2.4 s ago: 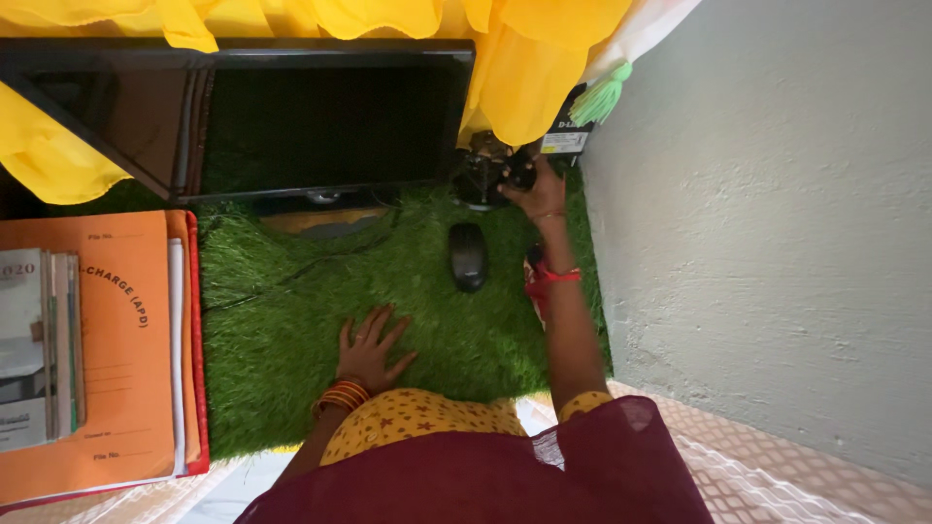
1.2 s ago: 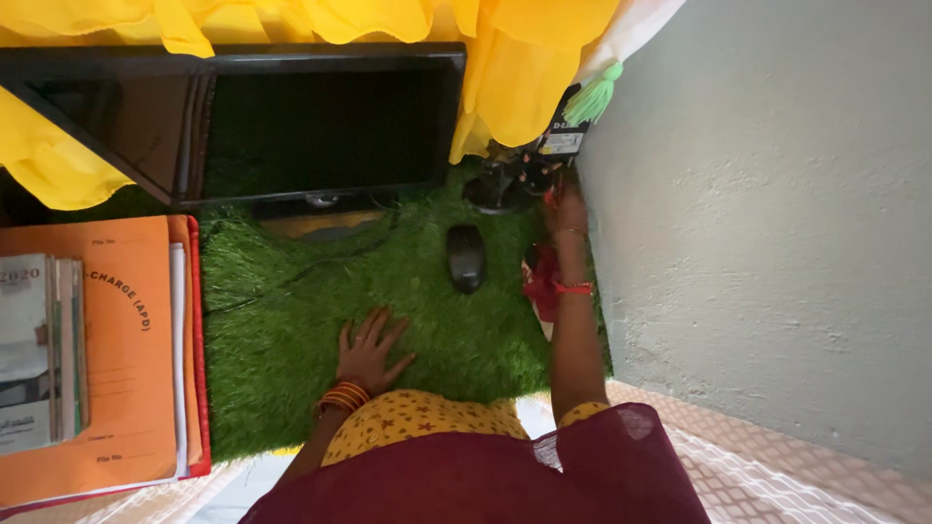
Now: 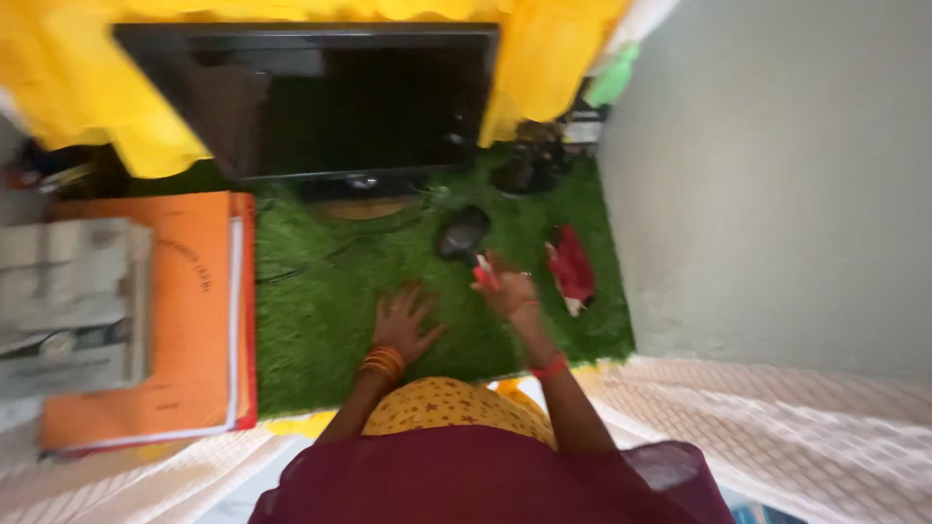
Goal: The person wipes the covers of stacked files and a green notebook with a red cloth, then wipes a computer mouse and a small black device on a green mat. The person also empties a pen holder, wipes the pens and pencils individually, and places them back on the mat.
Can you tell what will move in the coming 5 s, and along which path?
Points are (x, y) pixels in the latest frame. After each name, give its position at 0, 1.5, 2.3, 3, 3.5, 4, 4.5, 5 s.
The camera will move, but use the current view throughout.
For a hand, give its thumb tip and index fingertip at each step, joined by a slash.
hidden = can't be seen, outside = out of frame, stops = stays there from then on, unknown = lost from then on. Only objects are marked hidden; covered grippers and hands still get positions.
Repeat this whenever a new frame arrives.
brown cylindrical pen holder: (90, 167) (90, 167) (43, 137) (371, 288) (365, 312) (395, 336) (540, 262) (589, 205)
bunch of colored pens: (41, 172) (41, 172) outside (322, 277) (323, 276) (323, 284) (322, 274) (323, 273)
left hand: (443, 329)/(433, 294) (100, 173)/(99, 177) (64, 168)/(36, 160) (341, 303)/(337, 297) (315, 282)/(315, 293) (321, 285)/(321, 294) (377, 312)/(364, 288) (356, 314)/(359, 282)
right hand: (484, 279)/(491, 255) (410, 263)/(413, 240) (400, 253)/(402, 237) (360, 316)/(368, 262) (360, 308)/(374, 271) (416, 310)/(408, 296) (540, 271)/(587, 248) (578, 229)/(613, 220)

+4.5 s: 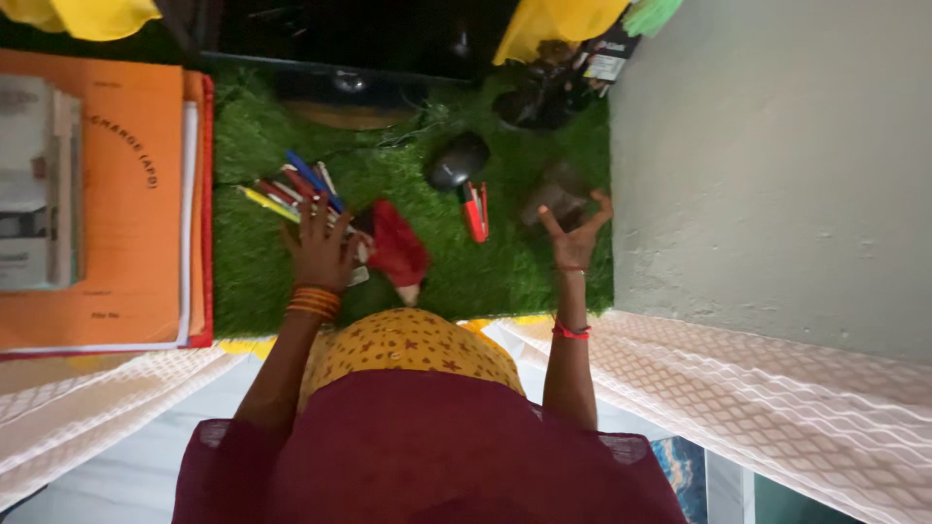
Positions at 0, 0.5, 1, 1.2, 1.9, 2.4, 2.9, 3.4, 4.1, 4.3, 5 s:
red stapler: (475, 211) (475, 211) (475, 211) (475, 211) (475, 211) (475, 211) (475, 211) (475, 211) (475, 211) (475, 211) (466, 188)
brown cylindrical pen holder: (558, 201) (607, 149) (609, 142) (603, 147) stops
bunch of dark pencils: hidden hidden hidden hidden (582, 56) (627, 67) (461, 168) (410, 194) stops
short green pencil: hidden hidden hidden hidden hidden hidden (588, 75) (588, 75) (574, 93) (571, 96) (376, 211)
left hand: (356, 240)/(343, 212) (332, 240)/(337, 205) (334, 241)/(338, 206) (333, 241)/(336, 206) (330, 242)/(328, 204) (329, 242)/(329, 206) (354, 234)/(344, 198) (383, 236)/(355, 210) (370, 245)/(368, 226) (381, 247)/(374, 234) (375, 255)/(363, 227)
right hand: (541, 210)/(594, 190) (581, 169)/(619, 163) (571, 163)/(630, 161) (561, 174)/(605, 171) (559, 61)/(592, 34) (627, 51)/(679, 51) (454, 160)/(457, 135) (534, 110)/(535, 102) (554, 110)/(564, 100) (578, 96)/(578, 91) (455, 195)/(478, 165)

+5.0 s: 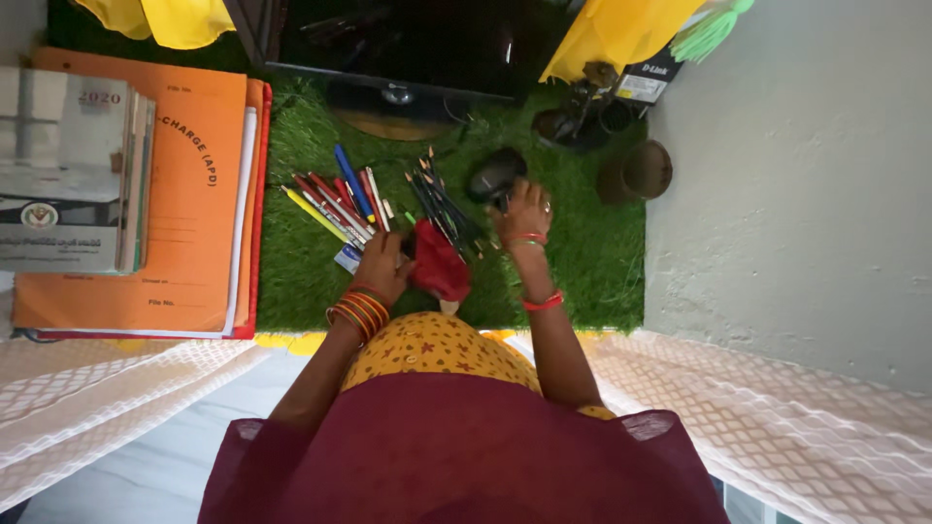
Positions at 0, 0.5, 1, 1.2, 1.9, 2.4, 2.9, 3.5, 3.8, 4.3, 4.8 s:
black computer mouse: (497, 175) (497, 175) (508, 171) (517, 180) stops
red stapler: (502, 207) (514, 264) (519, 262) (520, 261) (522, 250) (523, 251) (614, 257) (626, 244) (627, 241) stops
left hand: (412, 264)/(403, 237) (419, 277)/(417, 254) (415, 280)/(401, 248) (415, 281)/(402, 251) (420, 280)/(407, 246) (474, 438)/(475, 431) (445, 312)/(444, 306) (418, 305)/(419, 297) (449, 343)/(470, 340) (406, 350)/(417, 344) (415, 356)/(409, 360)
right hand: (491, 212)/(516, 185) (505, 239)/(542, 211) (485, 194)/(499, 165) (503, 204)/(506, 175) (512, 261)/(534, 232) (515, 265)/(538, 236) (608, 267)/(640, 249) (616, 250)/(645, 231) (611, 254)/(644, 228) stops

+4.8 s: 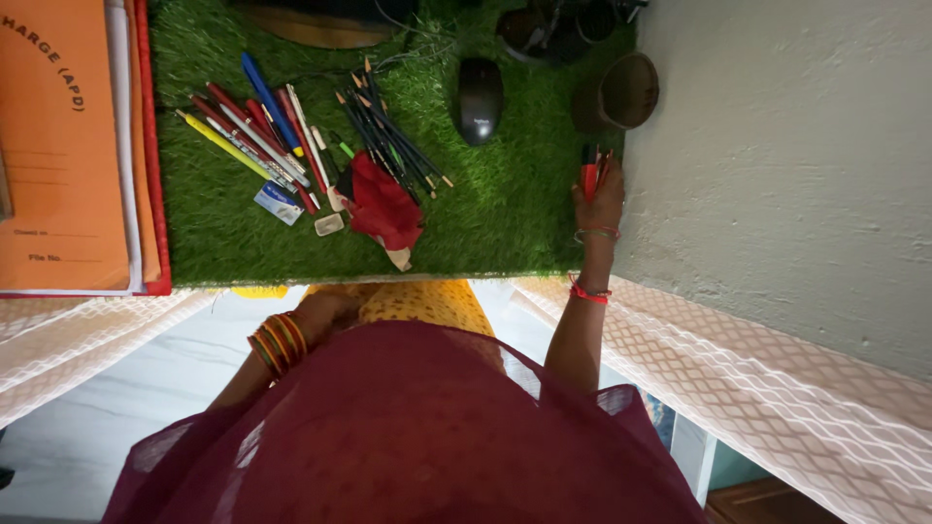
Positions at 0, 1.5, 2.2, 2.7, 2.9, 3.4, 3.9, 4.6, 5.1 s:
red cloth: (384, 207) (384, 207) (384, 207) (384, 207) (384, 207) (384, 207) (384, 207) (356, 201) (381, 218)
black computer mouse: (479, 100) (479, 100) (479, 100) (479, 100) (472, 98) (465, 102) (447, 105) stops
red stapler: (593, 170) (591, 178) (588, 175) (572, 179) stops
left hand: (358, 312)/(351, 316) (281, 273)/(284, 271) (258, 201)/(245, 199) (256, 202)/(243, 201) (253, 203)/(239, 199) (254, 206)/(241, 205) (246, 197)/(231, 199) (309, 205)/(320, 203) (370, 240)/(364, 204)
right hand: (575, 187)/(613, 155) (579, 189)/(601, 174) (576, 192)/(595, 182) (508, 158)/(529, 144) (450, 131)/(489, 100) (450, 136)/(482, 108) (418, 174)/(421, 162) (365, 229)/(348, 203) (368, 213)/(365, 198)

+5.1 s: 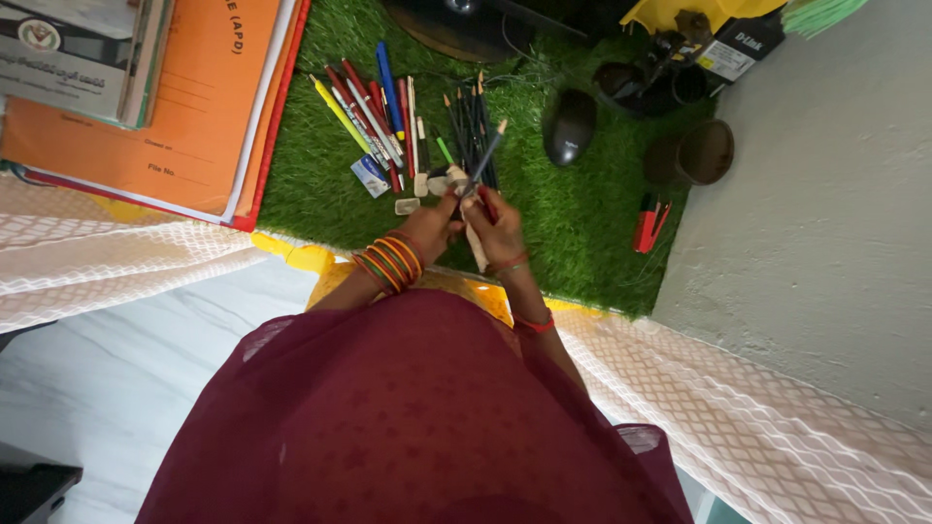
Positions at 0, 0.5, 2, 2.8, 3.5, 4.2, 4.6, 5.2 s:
red cloth: (472, 211) (504, 203) (505, 183) (480, 203) (492, 197) (630, 174) (766, 125) (665, 149)
dark pencil: (482, 163) (502, 193) hidden hidden hidden hidden hidden hidden
dark pencil: hidden hidden hidden (497, 139) (507, 171) (595, 175) (726, 104) hidden
left hand: (455, 228)/(460, 195) (456, 238)/(457, 227) (454, 214)/(440, 208) (466, 217)/(463, 213) (441, 235)/(458, 212) (453, 234)/(464, 212) (450, 236)/(450, 224) (441, 198)/(433, 191)
right hand: (466, 203)/(466, 189) (507, 194)/(506, 195) (506, 185)/(514, 172) (475, 203)/(477, 185) (485, 200)/(490, 188) (628, 178)/(639, 178) (759, 120)/(774, 124) (660, 145)/(674, 144)

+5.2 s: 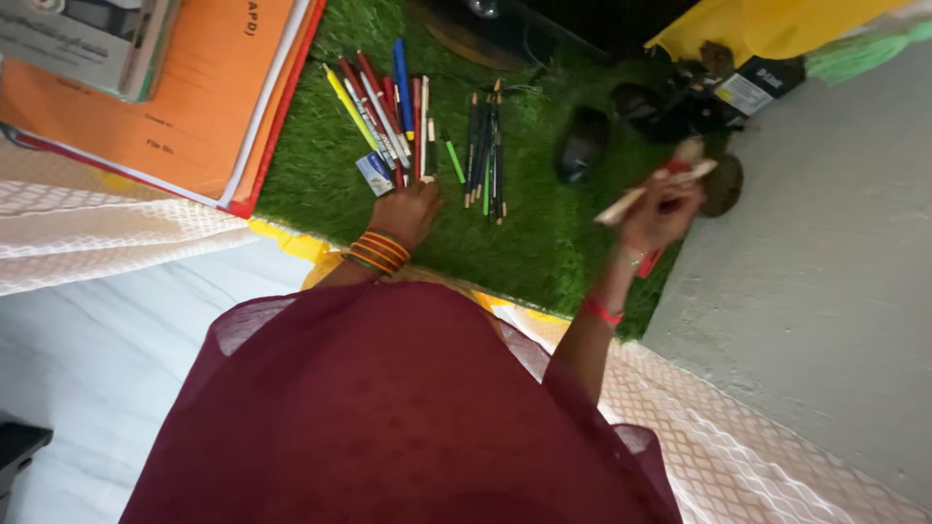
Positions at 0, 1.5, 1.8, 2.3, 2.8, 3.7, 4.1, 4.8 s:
red cloth: (667, 178) (540, 198) (651, 196) (763, 141) (531, 180) (482, 206) (530, 192) (713, 199)
dark pencil: hidden (500, 222) (614, 200) hidden hidden hidden hidden hidden
dark pencil: hidden hidden hidden hidden hidden (511, 164) (504, 215) (669, 199)
left hand: (440, 203)/(433, 195) (462, 247)/(456, 234) (463, 240)/(453, 223) (458, 241)/(449, 228) (452, 238)/(440, 224) (476, 227)/(471, 218) (474, 243)/(470, 232) (474, 210)/(462, 201)
right hand: (663, 174)/(676, 175) (547, 198)/(548, 195) (651, 199)/(652, 197) (760, 133)/(786, 140) (543, 179)/(550, 168) (483, 204)/(483, 202) (535, 194)/(535, 195) (711, 202)/(729, 199)

